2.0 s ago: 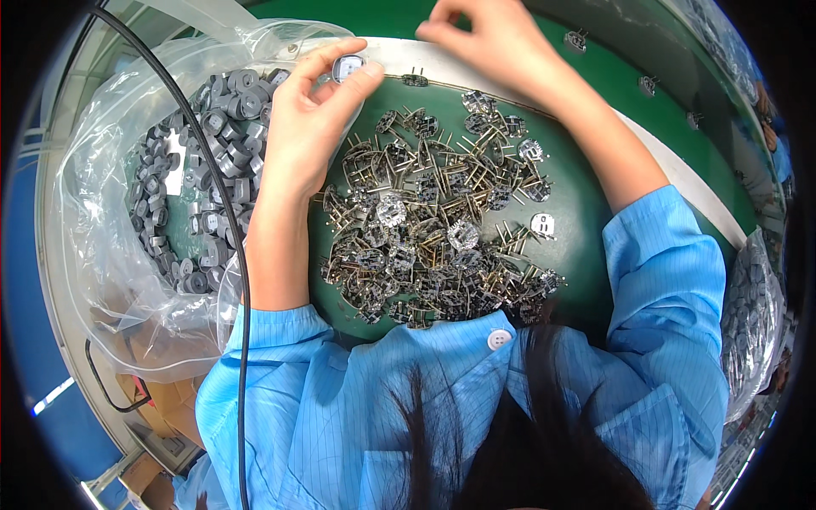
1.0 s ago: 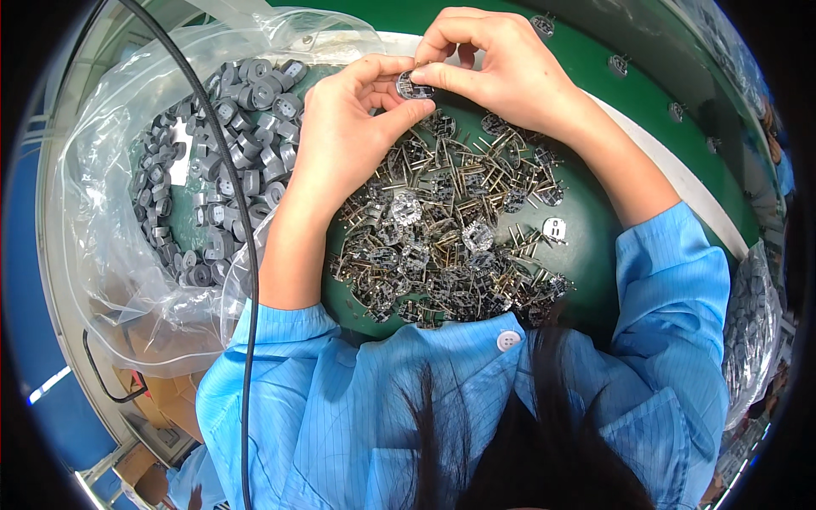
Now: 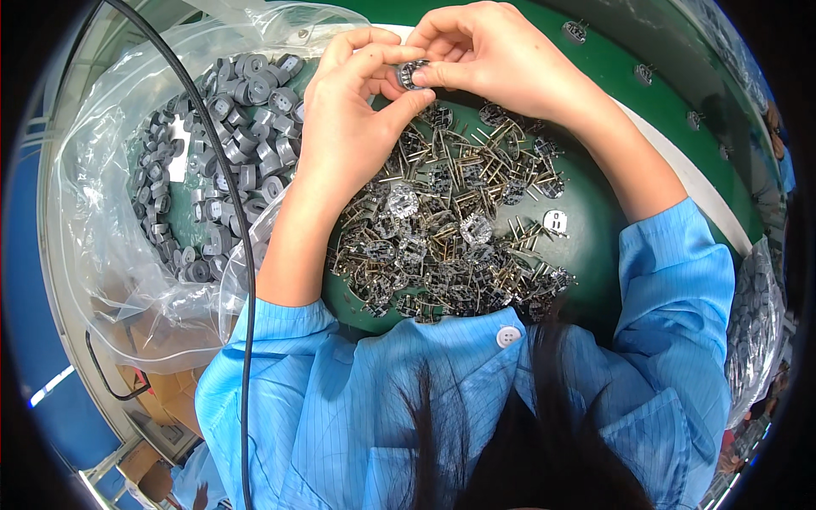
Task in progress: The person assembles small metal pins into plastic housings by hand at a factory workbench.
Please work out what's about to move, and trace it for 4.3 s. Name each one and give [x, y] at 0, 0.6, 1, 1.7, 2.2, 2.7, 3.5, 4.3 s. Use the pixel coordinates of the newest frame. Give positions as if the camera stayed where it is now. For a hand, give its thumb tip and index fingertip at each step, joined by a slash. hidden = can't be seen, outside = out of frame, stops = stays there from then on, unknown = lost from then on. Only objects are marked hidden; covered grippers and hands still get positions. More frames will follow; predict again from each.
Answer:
gray plastic housing: [407, 75] outside [664, 87] stops
round circuit board with pins: [413, 74] outside [664, 84] stops
gray plastic housing: hidden hidden [298, 56] [406, 57] [392, 30] [429, 64] [452, 2] [627, 53]
round circuit board with pins: hidden hidden hidden [425, 77] [433, 74] [431, 60] outside [627, 50]
gray plastic housing: hidden hidden [269, 72] [370, 67] [350, 46] [387, 69] [376, 43] [392, 71]
left hand: [429, 95]/[420, 55] [257, 101]/[275, 73] [292, 76]/[283, 62] [379, 62]/[395, 50] [365, 40]/[374, 23] [398, 60]/[411, 45] [362, 34]/[370, 29] [407, 89]/[389, 54]
right hand: [421, 79]/[419, 61] outside [477, 79]/[465, 65] [421, 59]/[422, 50] [427, 71]/[434, 63] [428, 50]/[436, 41] [461, 4]/outside [425, 80]/[428, 72]

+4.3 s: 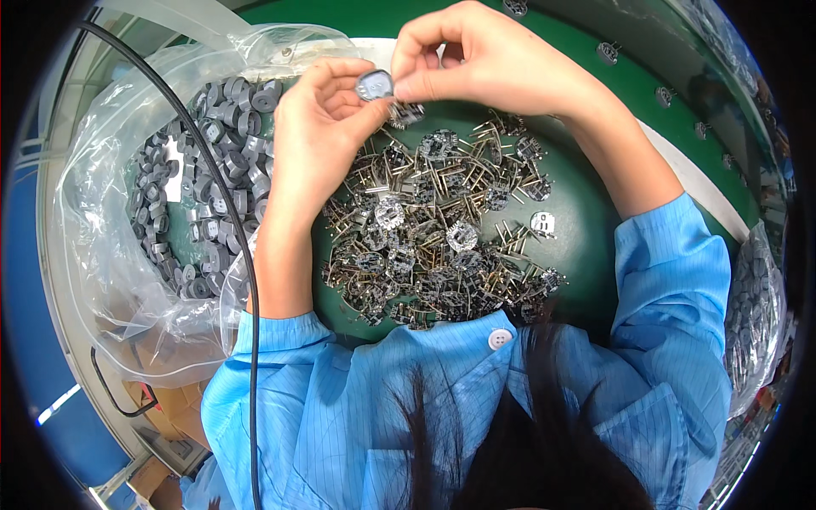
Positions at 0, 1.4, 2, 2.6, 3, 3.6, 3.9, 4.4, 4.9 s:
gray plastic housing: [374, 85] hidden [548, 21] stops
round circuit board with pins: [405, 112] hidden [548, 19] stops
gray plastic housing: hidden hidden [345, 67] [394, 83] [401, 81] [481, 29] [516, 12] stops
round circuit board with pins: hidden hidden [400, 107] [395, 81] [403, 81] [478, 30] [516, 10] stops
gray plastic housing: hidden hidden [326, 79] [373, 86] [377, 87] [316, 68] [321, 77] [369, 83] [391, 90]
round circuit board with pins: hidden hidden hidden hidden hidden [375, 124] [390, 107] [419, 76] [390, 87]
left hand: [391, 101]/[371, 68] [282, 101]/[259, 90] [356, 73]/[334, 50] [397, 104]/[385, 65] [397, 100]/[388, 57] [324, 69]/[313, 46] [346, 79]/[328, 54] [385, 98]/[365, 71] [413, 103]/[390, 70]
right hand: [406, 93]/[410, 84] outside [413, 98]/[410, 85] [396, 71]/[399, 54] [407, 75]/[406, 66] outside [408, 122]/[374, 133] [421, 84]/[398, 75] [392, 74]/[384, 61]

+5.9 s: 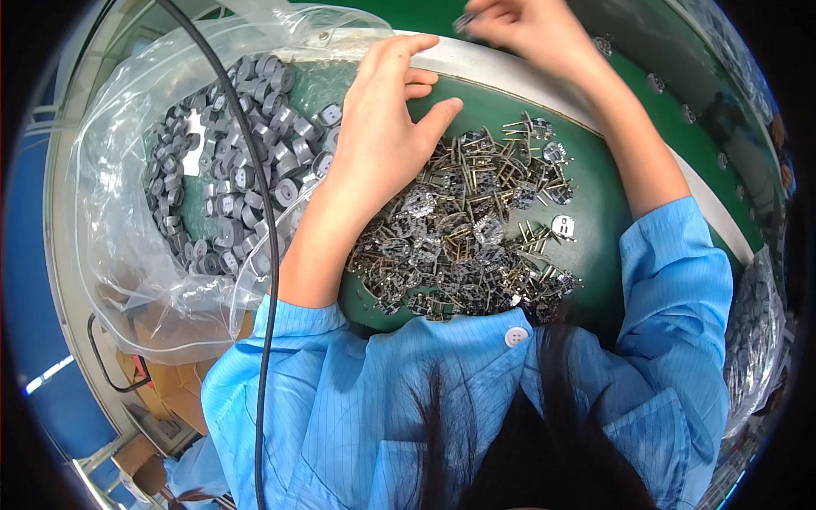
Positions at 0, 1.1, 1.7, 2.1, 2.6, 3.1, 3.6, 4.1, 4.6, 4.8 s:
gray plastic housing: [465, 24] [630, 61] stops
round circuit board with pins: [467, 22] [593, 37] stops
gray plastic housing: hidden [385, 32] [434, 73] [441, 78] [445, 55] [522, 40] [584, 37] stops
round circuit board with pins: hidden [462, 67] [457, 71] [451, 74] [454, 58] [537, 39] [584, 34] stops
gray plastic housing: hidden [367, 56] [416, 85] [415, 84] [423, 53] [418, 55] [443, 54] [421, 71] [457, 86] [454, 85]
round circuit board with pins: hidden hidden hidden hidden hidden hidden [498, 79] [490, 80] [456, 84] [450, 83]
left hand: [446, 96]/[433, 52] [376, 42]/[379, 37] [430, 92]/[420, 53] [434, 97]/[434, 63] [394, 40]/[408, 44] [395, 52]/[392, 31] [441, 60]/[435, 39] [441, 82]/[422, 47] [462, 106]/[443, 69] [461, 105]/[442, 70]
right hand: [476, 26]/[482, 16] [464, 78]/[462, 59] [442, 58]/[443, 51] [446, 75]/[435, 53] [453, 61]/[439, 37] [530, 7]/outside [488, 106]/[485, 90] [493, 63]/[496, 54] [448, 84]/[453, 68] [451, 76]/[460, 64]

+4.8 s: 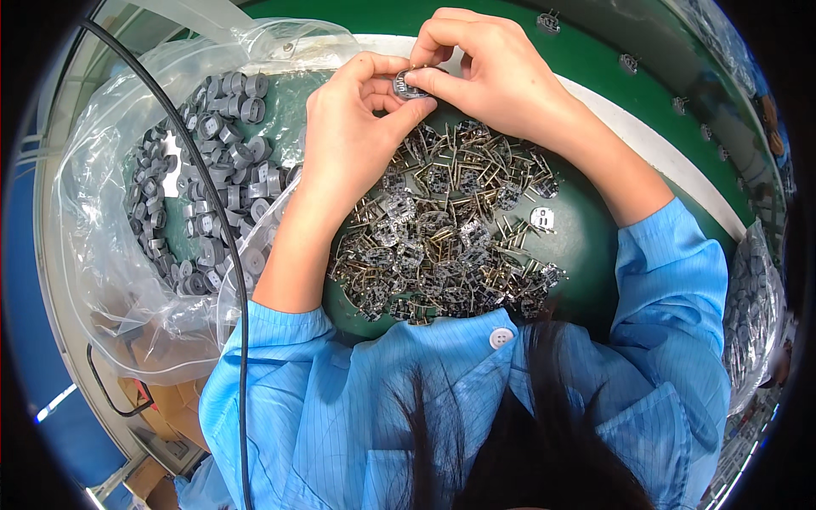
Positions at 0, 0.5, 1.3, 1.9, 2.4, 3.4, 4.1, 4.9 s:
gray plastic housing: [409, 85] [413, 87] outside [647, 74] stops
round circuit board with pins: [411, 83] [418, 86] [553, 65] [646, 71] stops
gray plastic housing: hidden hidden hidden [368, 59] [411, 84] [417, 18] [591, 41] [591, 41]
round circuit board with pins: hidden hidden hidden [453, 89] [416, 80] [420, 14] [591, 39] [591, 39]
gray plastic housing: hidden hidden hidden hidden [384, 89] [354, 62] [339, 53] [388, 83]
left hand: [428, 104]/[406, 70] [425, 100]/[413, 64] [267, 97]/[238, 86] [372, 81]/[359, 69] [405, 102]/[399, 68] [369, 50]/[365, 42] [347, 59]/[338, 39] [411, 96]/[384, 66]
right hand: [414, 76]/[423, 63] [420, 86]/[420, 61] [482, 3]/outside [451, 85]/[440, 73] [422, 81]/[424, 71] [438, 19]/[436, 2] [399, 133]/[404, 112] [394, 76]/[401, 58]

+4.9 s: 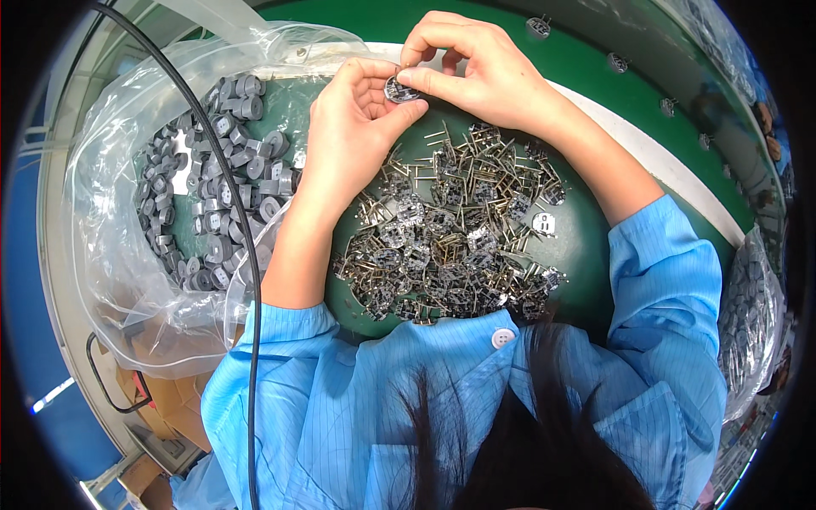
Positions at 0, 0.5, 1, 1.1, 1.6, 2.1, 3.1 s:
gray plastic housing: [402, 91] [412, 96] [488, 3] [493, 5] [525, 14] stops
round circuit board with pins: [403, 88] [415, 94] outside [494, 3] [525, 11] stops
handful of gray plastic housings: hidden hidden hidden hidden [299, 106] [346, 79] [373, 99]
round circuit board with pins: hidden hidden hidden hidden hidden [429, 117] [407, 87]
left hand: [420, 103]/[395, 73] [425, 108]/[407, 74] [348, 100]/[356, 68] [281, 125]/[288, 90] [313, 114]/[299, 88] [328, 54]/[346, 51] [372, 58]/[383, 67]
right hand: [405, 84]/[412, 66] [415, 93]/[409, 72] [491, 6]/outside [501, 5]/outside [433, 89]/[414, 72] [435, 105]/[427, 94] [409, 90]/[406, 74]

